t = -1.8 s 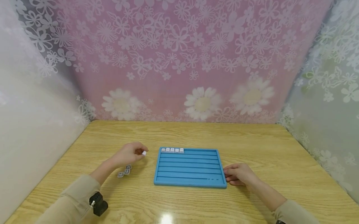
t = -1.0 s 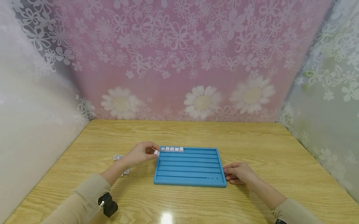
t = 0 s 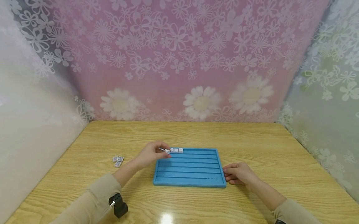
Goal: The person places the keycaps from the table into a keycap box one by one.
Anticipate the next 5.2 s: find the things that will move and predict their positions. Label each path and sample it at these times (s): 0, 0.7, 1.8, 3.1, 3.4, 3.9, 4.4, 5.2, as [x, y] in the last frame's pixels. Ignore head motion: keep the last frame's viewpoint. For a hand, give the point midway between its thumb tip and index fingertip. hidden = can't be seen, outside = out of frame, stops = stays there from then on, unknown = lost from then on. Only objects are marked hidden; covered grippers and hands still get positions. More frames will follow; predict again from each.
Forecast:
white keycap: [167, 152] [171, 149] [176, 148] [185, 145] [186, 144] [187, 147] [187, 149] [186, 150]
left hand: [173, 151] [177, 149] [183, 148] [190, 146] [191, 144] [192, 148] [192, 150] [191, 151]

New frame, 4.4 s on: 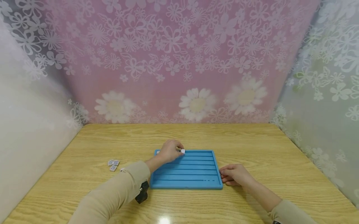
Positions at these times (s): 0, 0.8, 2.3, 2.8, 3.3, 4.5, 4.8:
left hand: [188, 152] [187, 153] [182, 146] [164, 138] [142, 147] [121, 162] [122, 162]

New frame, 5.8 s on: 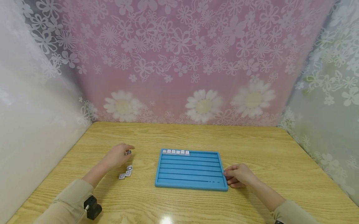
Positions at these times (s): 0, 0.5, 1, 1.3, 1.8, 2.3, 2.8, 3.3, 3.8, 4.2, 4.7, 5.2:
white keycap: [128, 152] [138, 151] [146, 150] [151, 150] [159, 152] [166, 153] [172, 156] [173, 156] [176, 155] [182, 148] [190, 149] [193, 147]
left hand: [137, 151] [145, 152] [153, 149] [158, 150] [164, 153] [172, 154] [178, 157] [181, 159] [183, 155] [188, 149] [195, 150] [198, 149]

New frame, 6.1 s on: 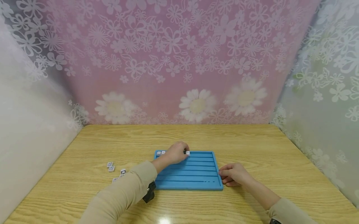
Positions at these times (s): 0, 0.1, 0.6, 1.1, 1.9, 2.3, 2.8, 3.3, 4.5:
left hand: [193, 154] [193, 154] [192, 154] [191, 153] [190, 150] [182, 147] [160, 145] [138, 154] [132, 171]

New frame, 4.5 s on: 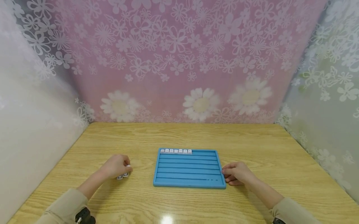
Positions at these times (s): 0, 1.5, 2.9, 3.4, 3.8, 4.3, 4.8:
white keycap: [128, 167] [145, 155] [166, 150] [174, 148] [181, 146] [187, 148] [194, 150]
left hand: [136, 168] [151, 155] [172, 151] [180, 149] [186, 148] [192, 148] [199, 151]

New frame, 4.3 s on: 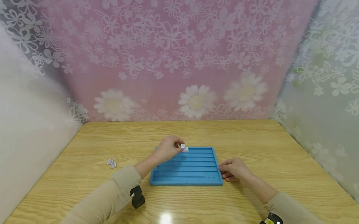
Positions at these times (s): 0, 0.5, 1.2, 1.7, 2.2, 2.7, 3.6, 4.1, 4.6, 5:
white keycap: [183, 146] [190, 148] stops
left hand: [188, 146] [196, 149] [198, 149] [197, 150] [196, 150] [196, 150] [196, 149] [182, 141] [157, 142] [139, 146]

